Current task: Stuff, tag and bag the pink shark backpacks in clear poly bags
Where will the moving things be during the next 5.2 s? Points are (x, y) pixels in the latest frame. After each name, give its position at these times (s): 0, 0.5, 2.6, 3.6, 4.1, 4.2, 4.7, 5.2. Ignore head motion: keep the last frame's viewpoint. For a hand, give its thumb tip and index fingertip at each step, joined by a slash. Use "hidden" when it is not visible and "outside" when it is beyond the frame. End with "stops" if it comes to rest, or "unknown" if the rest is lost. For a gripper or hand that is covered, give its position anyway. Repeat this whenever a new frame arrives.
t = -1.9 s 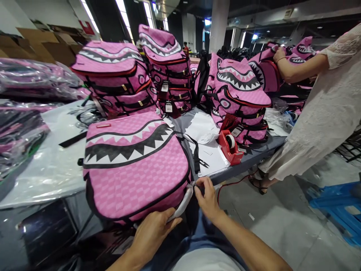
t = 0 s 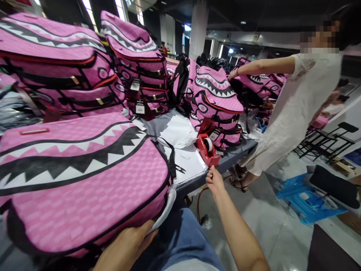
pink shark backpack: hidden (101, 181) (142, 151) (71, 179) (77, 182) (77, 182) (77, 182) (82, 184)
white tissue handle wrap: hidden (163, 215) hidden outside stops
white tissue paper sheet: (187, 166) (187, 166) hidden (187, 166) (189, 159) (183, 166) (185, 208) (178, 206)
right hand: (209, 162)/(211, 174) (165, 225)/(164, 235) unknown

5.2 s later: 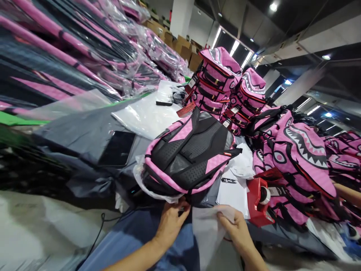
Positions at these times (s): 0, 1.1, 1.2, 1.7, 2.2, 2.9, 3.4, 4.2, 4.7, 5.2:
white tissue paper sheet: (210, 230) (187, 209) (185, 210) (185, 206) (189, 209) (184, 209) (187, 207) (190, 209) stops
left hand: (189, 206)/(188, 206) (183, 202)/(183, 198) (183, 203)/(182, 199) (184, 202)/(181, 199) (187, 202)/(184, 197) (189, 200)/(188, 200) (183, 210)/(181, 203) (192, 206)/(189, 206) stops
right hand: (217, 214)/(213, 217) (190, 203)/(194, 208) (194, 198)/(196, 208) (188, 203)/(185, 206) (190, 208)/(186, 204) (182, 208)/(183, 205) (191, 202)/(187, 206) (241, 200)/(238, 200) (268, 206)/(266, 217) (265, 222)/(261, 237)

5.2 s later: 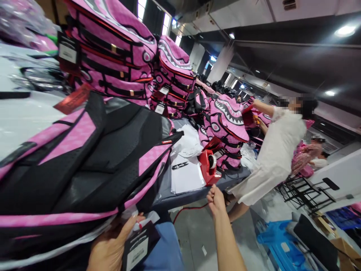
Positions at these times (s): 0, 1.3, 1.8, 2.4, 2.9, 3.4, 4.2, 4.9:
pink shark backpack: (85, 169) (106, 162) (106, 161) (134, 166) (119, 158) (121, 158) (131, 152) (122, 141)
white tissue paper sheet: (138, 218) (135, 219) (132, 223) hidden hidden hidden hidden hidden
left hand: (140, 214)/(138, 215) (128, 210)/(135, 206) (128, 219)/(129, 214) (91, 128)/(75, 123) (70, 103)/(66, 111) (35, 105)/(35, 116) (128, 110)/(120, 108) (175, 132)/(173, 137)
right hand: (214, 181)/(215, 192) (136, 214)/(132, 208) (127, 211)/(133, 226) (186, 172)/(184, 175) (100, 128)/(89, 121) (63, 133)/(77, 140) (139, 171)/(143, 177) (164, 133)/(164, 127)

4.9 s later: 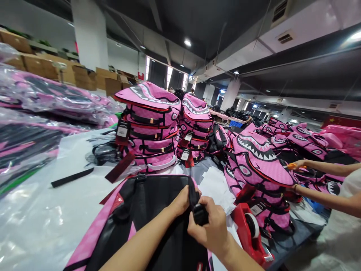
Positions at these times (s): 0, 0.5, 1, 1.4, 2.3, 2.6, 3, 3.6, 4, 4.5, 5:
pink shark backpack: (152, 226) (159, 236) (153, 236) (152, 235) (154, 267) (153, 252) (155, 249) (149, 250) (152, 250) stops
left hand: (202, 190)/(201, 195) (194, 196)/(199, 192) (154, 266)/outside (146, 193)/(148, 180) (164, 215)/(161, 196) (161, 215)/(161, 196) (170, 220)/(167, 205) (163, 217)/(165, 203) stops
right hand: (195, 212)/(195, 205) (195, 194)/(201, 185) (170, 188)/(176, 177) (171, 195)/(176, 183) (163, 204)/(168, 194) (185, 193)/(180, 183) (181, 194)/(177, 188) (140, 197)/(133, 187) (139, 199)/(137, 195) (141, 198)/(135, 196) (144, 195)/(139, 195)

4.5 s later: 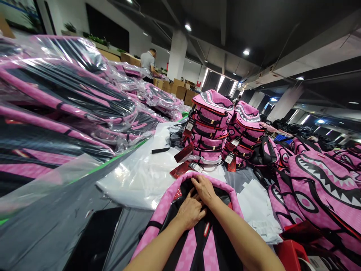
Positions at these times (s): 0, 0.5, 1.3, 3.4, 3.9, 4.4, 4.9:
pink shark backpack: (197, 233) (196, 233) (198, 231) hidden hidden hidden (202, 207)
right hand: (193, 183)/(189, 179) (195, 182)/(192, 180) (198, 185)/(194, 181) (167, 158)/(170, 158) (167, 156)/(170, 156) (187, 141)/(185, 143) (181, 141)/(181, 142)

